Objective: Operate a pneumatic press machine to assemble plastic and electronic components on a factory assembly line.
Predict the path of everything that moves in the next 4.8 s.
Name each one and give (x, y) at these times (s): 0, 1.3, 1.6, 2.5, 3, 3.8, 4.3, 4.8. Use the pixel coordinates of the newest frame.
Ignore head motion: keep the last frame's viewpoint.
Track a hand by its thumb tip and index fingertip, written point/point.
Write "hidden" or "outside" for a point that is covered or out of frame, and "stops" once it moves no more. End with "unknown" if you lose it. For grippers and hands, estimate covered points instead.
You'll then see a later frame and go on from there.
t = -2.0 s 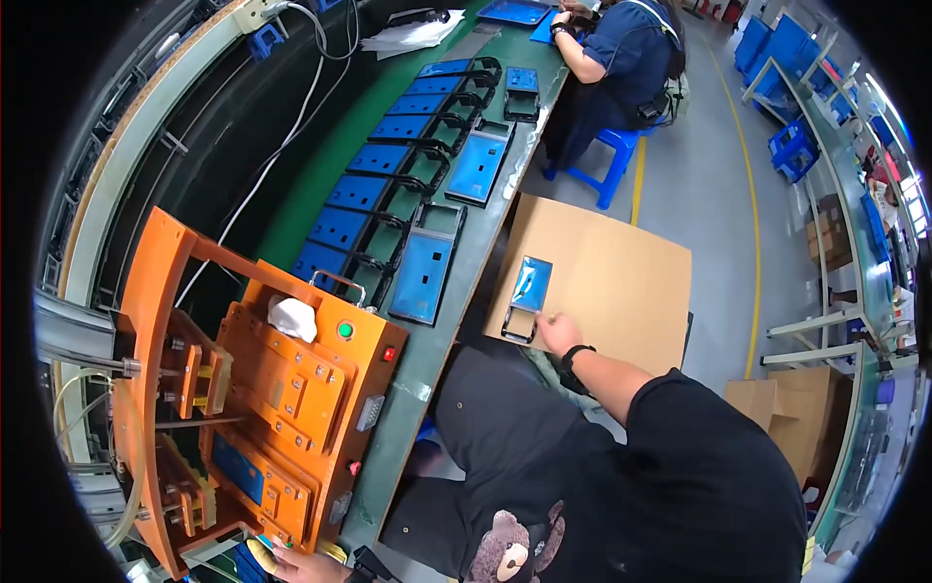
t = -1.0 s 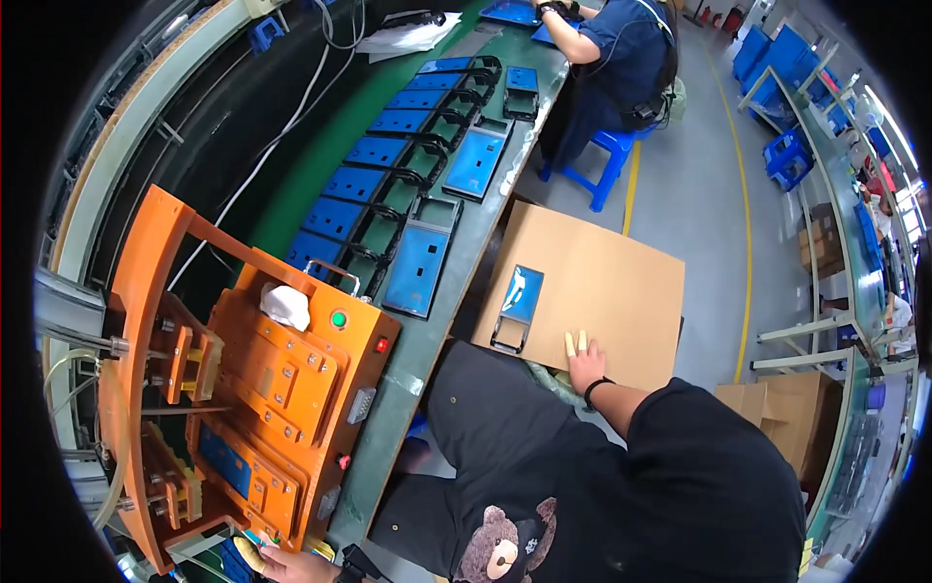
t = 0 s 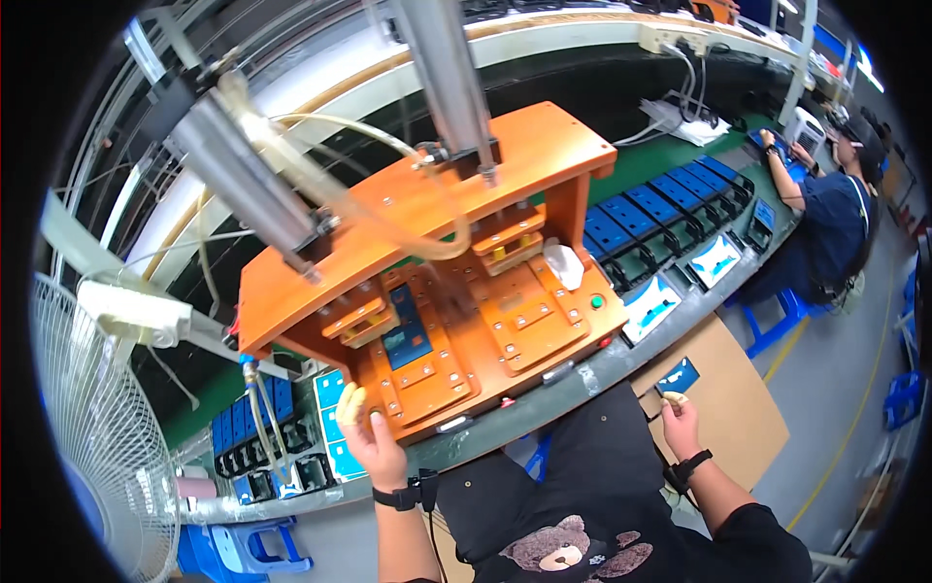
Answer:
left hand: (373, 415)/(361, 394) (387, 412)/(370, 387) (378, 402)/(358, 375) (385, 398)/(356, 374) (378, 401)/(353, 376) (372, 400)/(351, 380) (372, 395)/(353, 368) (365, 400)/(351, 371)
right hand: (663, 402)/(664, 395) (612, 375)/(623, 400) (616, 361)/(625, 392) (611, 365)/(618, 389) (604, 374)/(605, 396) (598, 376)/(595, 397) stops

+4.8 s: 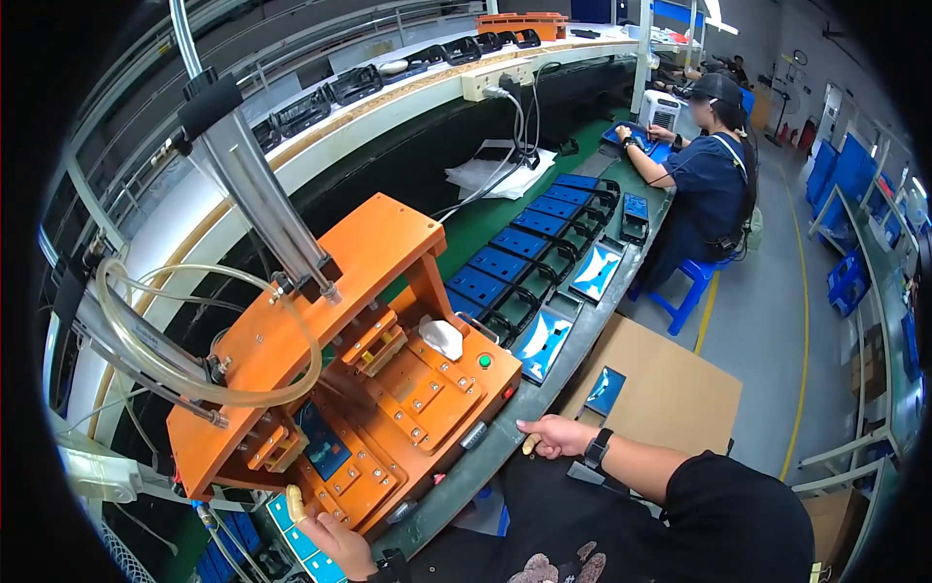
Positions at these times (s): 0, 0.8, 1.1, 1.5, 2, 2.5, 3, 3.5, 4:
black plastic housing with blue panel: (510, 156) (510, 156) (510, 156) (510, 156) (510, 156) (510, 156) (510, 156) (473, 173) (485, 164)
left hand: (314, 514)/(292, 491) (317, 511)/(293, 493) (316, 513)/(297, 493) (317, 513)/(295, 493) (322, 509)/(294, 489) (321, 508)/(295, 490) (307, 523)/(292, 501) (309, 525)/(295, 508) (309, 523)/(301, 512)
right hand: (519, 422)/(526, 441) (520, 424)/(526, 443) (519, 424)/(523, 442) (519, 424)/(521, 441) (514, 423)/(522, 445) (516, 424)/(519, 443) (556, 389)/(548, 399) (496, 194)/(507, 184) (511, 164)/(519, 169)

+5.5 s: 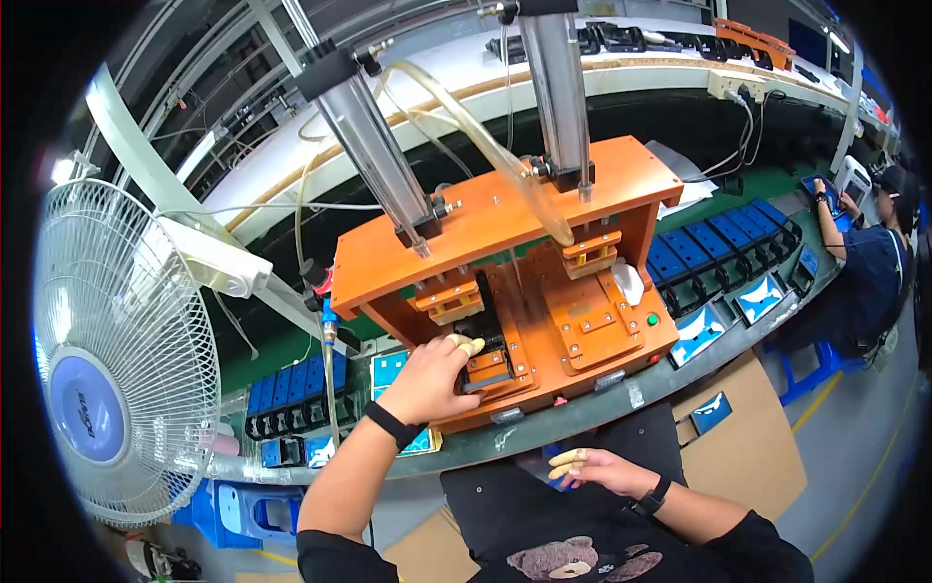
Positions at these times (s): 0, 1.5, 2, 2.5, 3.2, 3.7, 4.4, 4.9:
black plastic housing with blue panel: (486, 344) (461, 351) (461, 351) (471, 344) (775, 404) (753, 451) (739, 446) (720, 437)
thin blue adhesive panel: hidden (410, 436) (386, 434) (431, 535) (465, 331) (436, 318) (429, 318) (448, 326)
left hand: (476, 395)/(479, 346) (440, 453)/(426, 438) (367, 436)/(364, 433) (409, 529)/(412, 525) (437, 311)/(431, 292) (417, 305)/(411, 292) (425, 298)/(417, 284) (432, 299)/(421, 280)
right hand: (570, 471)/(553, 462) (453, 465)/(439, 441) (448, 472)/(434, 449) (494, 388)/(477, 368) (813, 446)/(808, 437) (725, 484)/(720, 484) (725, 465)/(729, 471) (707, 459)/(705, 464)

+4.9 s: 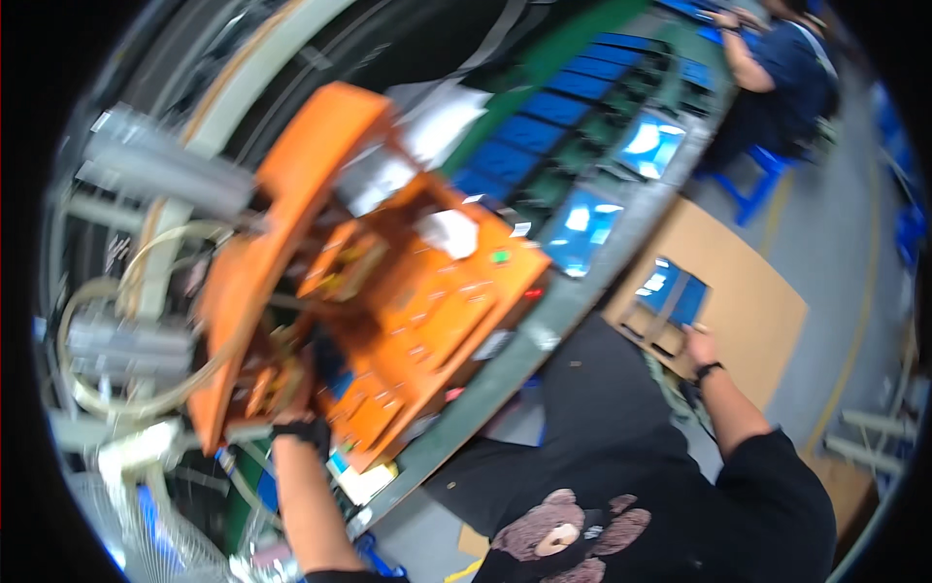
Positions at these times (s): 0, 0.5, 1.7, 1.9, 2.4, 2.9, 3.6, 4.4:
black plastic housing with blue panel: hidden hidden (473, 79) (548, 114) (565, 316) (365, 419) (341, 400) (343, 401)
thin blue adhesive panel: (332, 458) (332, 458) (332, 458) (332, 458) (332, 458) (332, 458) (332, 458) (348, 445)
left hand: (305, 348)/(288, 336) (336, 376)/(315, 355) (348, 442)/(331, 417) (352, 438)/(328, 421) (518, 499)/(465, 458) (422, 462)/(375, 431) (385, 440)/(328, 401) (381, 448)/(355, 437)
right hand: (684, 326)/(685, 331) (700, 319)/(700, 324) (480, 90)/(500, 76) (506, 69)/(517, 74) (626, 382)/(574, 349) (442, 431)/(409, 428) (545, 412)/(525, 402) (469, 490)/(449, 478)

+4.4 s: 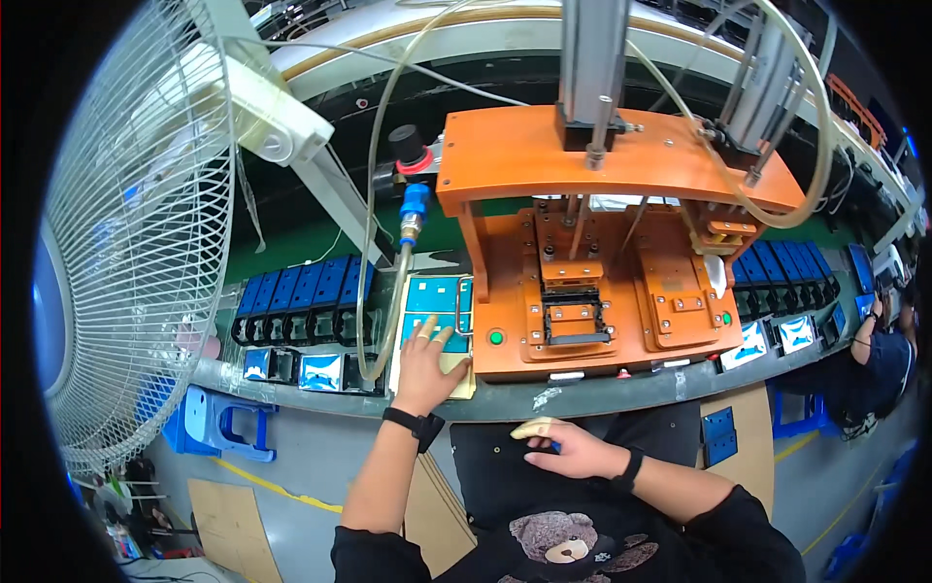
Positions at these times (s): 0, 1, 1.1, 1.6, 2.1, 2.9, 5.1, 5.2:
black plastic housing with blue panel: (574, 309) (574, 309) (574, 309) (702, 335) (802, 445) (739, 495) (720, 466) (719, 464)
thin blue adhesive panel: (435, 332) (297, 405) (331, 445) (554, 346) (531, 261) (542, 260) (566, 270) (566, 270)
left hand: (464, 363)/(450, 332) (277, 422)/(270, 408) (305, 459)/(290, 443) (519, 318)/(524, 294) (501, 231)/(501, 211) (519, 228)/(510, 208) (486, 328)/(483, 301) (494, 332)/(492, 306)
right hand: (531, 461)/(516, 438) (560, 427)/(548, 391) (594, 379)/(595, 337) (754, 350)/(751, 338) (796, 497)/(792, 489) (723, 516)/(723, 519) (679, 503)/(679, 504) (684, 502)/(690, 496)

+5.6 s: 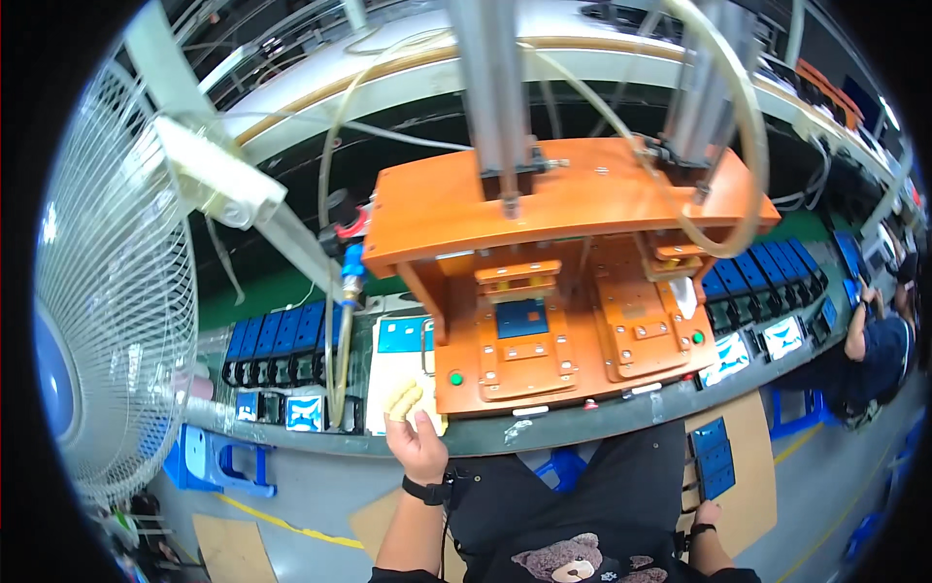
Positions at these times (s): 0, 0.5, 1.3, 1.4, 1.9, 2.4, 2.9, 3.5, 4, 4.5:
left hand: (420, 411)/(419, 392) (442, 442)/(438, 432) (443, 384)/(435, 367) (445, 380)/(440, 363) (432, 386)/(432, 364) (429, 388)/(432, 367) (417, 386)/(419, 363) (413, 385)/(414, 363) (414, 385)/(416, 362) (409, 385)/(406, 365)
right hand: (706, 504)/(707, 505) (720, 413)/(715, 422) (673, 407)/(668, 428) (672, 409)/(668, 429) (675, 402)/(669, 420) (673, 403)/(668, 422) (669, 405)/(661, 424) (666, 403)/(655, 418) (665, 404)/(654, 419) (703, 418)/(697, 420)

